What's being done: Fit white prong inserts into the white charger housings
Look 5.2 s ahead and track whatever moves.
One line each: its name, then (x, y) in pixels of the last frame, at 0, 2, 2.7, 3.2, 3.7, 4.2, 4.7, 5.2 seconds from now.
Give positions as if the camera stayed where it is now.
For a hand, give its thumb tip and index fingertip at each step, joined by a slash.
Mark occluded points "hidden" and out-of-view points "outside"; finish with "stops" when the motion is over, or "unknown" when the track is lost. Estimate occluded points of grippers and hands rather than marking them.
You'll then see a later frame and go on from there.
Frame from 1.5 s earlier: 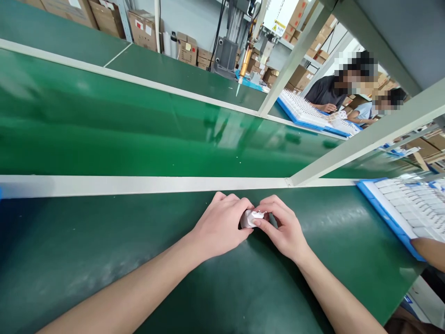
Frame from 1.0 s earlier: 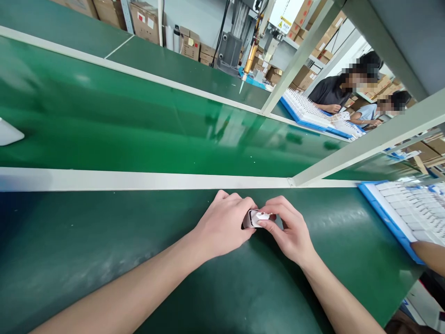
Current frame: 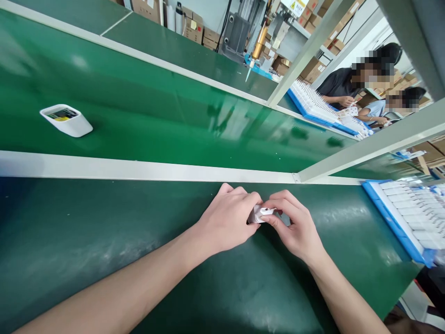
white charger housing: (67, 121) (211, 247) (211, 251) (223, 265) (251, 216) (262, 215) stops
white prong insert: hidden hidden hidden (243, 229) (268, 187) (277, 213) (273, 213) (272, 212)
right hand: (265, 213)/(262, 212) (205, 264)/(204, 224) (219, 246)/(220, 215) (243, 245)/(238, 220) (275, 199)/(266, 190) (281, 214)/(276, 210) (274, 215)/(271, 213) (273, 213)/(273, 216)

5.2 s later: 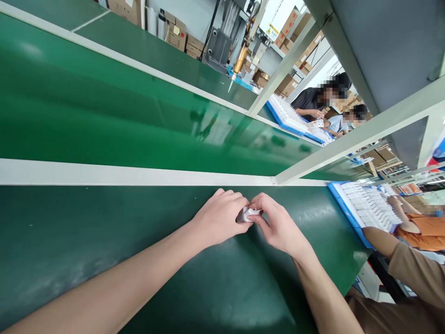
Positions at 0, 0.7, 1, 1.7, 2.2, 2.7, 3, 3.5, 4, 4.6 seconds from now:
white charger housing: (243, 215) (276, 219) (307, 207) (317, 206) (323, 206) (323, 206) (323, 206) (323, 206) hidden hidden
white prong insert: (252, 213) (282, 214) (312, 204) hidden hidden (331, 204) (331, 204) (331, 204) hidden hidden
white charger housing: hidden hidden hidden (147, 298) (191, 255) (191, 255) (217, 227) (242, 213) (244, 216) (246, 218)
white prong insert: outside outside outside hidden hidden (228, 226) (242, 208) (252, 211) (254, 214) (255, 214)
left hand: (249, 220)/(245, 215) (243, 233)/(246, 196) (134, 156)/(131, 140) outside/(2, 238) unknown
right hand: (253, 213)/(253, 216) (283, 218)/(288, 220) (314, 205)/(320, 206) (162, 276)/(152, 251) (218, 244)/(210, 214) (236, 245)/(226, 221) (250, 222)/(247, 212) (255, 213)/(254, 207) stops

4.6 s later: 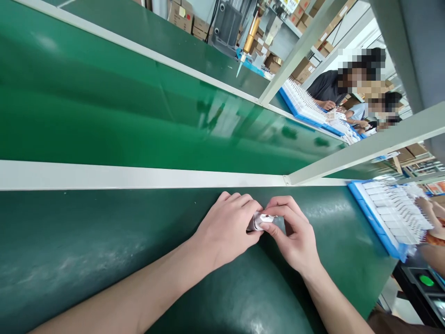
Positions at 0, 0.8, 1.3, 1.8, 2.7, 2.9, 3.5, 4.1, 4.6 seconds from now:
white charger housing: (254, 223) (251, 213) hidden hidden (334, 205) stops
white prong insert: (265, 219) (259, 209) hidden hidden (344, 204) stops
white charger housing: hidden hidden hidden hidden (221, 210) (228, 207) (246, 219) stops
white prong insert: hidden hidden hidden hidden (273, 222) (293, 213) (268, 224) (257, 227) (255, 226)
left hand: (258, 224)/(257, 221) (264, 240)/(258, 209) unknown
right hand: (264, 221)/(263, 217) (270, 222)/(271, 227) unknown

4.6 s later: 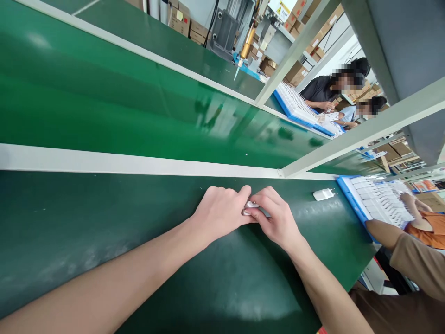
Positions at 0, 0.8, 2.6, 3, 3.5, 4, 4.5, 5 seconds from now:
white charger housing: (246, 208) (252, 223) hidden hidden hidden hidden hidden hidden
white prong insert: (252, 205) (260, 213) hidden hidden hidden hidden hidden hidden
white charger housing: hidden hidden (183, 281) (196, 252) (196, 252) (189, 216) (247, 209) (246, 213)
white prong insert: hidden hidden hidden hidden (155, 239) (262, 183) (270, 203) (258, 206)
left hand: (252, 210)/(240, 202) (264, 228)/(240, 215) (210, 258)/(184, 233) unknown
right hand: (249, 207)/(249, 209) (272, 220)/(268, 204) (185, 276)/(180, 233) (206, 248)/(194, 234) (200, 277)/(211, 226) (258, 181)/(248, 174) (265, 202)/(265, 198) (255, 211)/(257, 205)

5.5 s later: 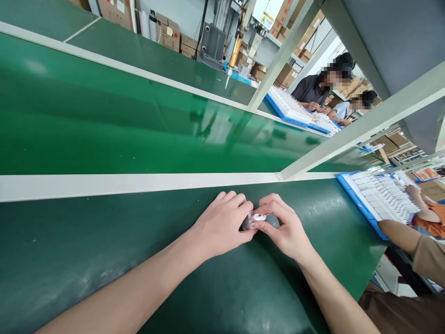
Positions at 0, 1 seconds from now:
left hand: (254, 226)/(246, 222) (260, 242)/(250, 217)

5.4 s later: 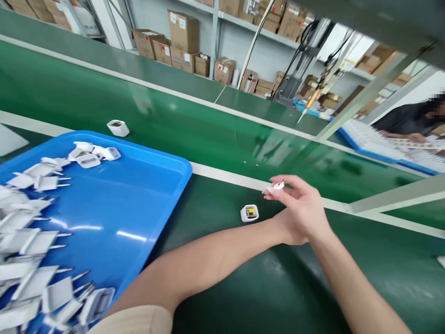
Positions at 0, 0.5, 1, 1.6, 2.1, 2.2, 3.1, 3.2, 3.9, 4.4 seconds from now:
white charger housing: (250, 213) (246, 218) (320, 194) (318, 219) (318, 222) (317, 221) (321, 224) (321, 224) (317, 224) (316, 224)
white prong insert: (275, 188) (256, 214) (338, 196) (334, 223) (329, 223) (329, 221) (345, 224) (342, 221) (326, 224) (324, 223)
right hand: (272, 192)/(274, 181) (244, 214)/(249, 216) (317, 202)/(326, 187) (333, 227)/(334, 216) (326, 224)/(327, 220) (326, 224)/(326, 220) (349, 220)/(346, 218) (348, 224)/(342, 218) (329, 226)/(324, 224) (325, 226)/(322, 224)

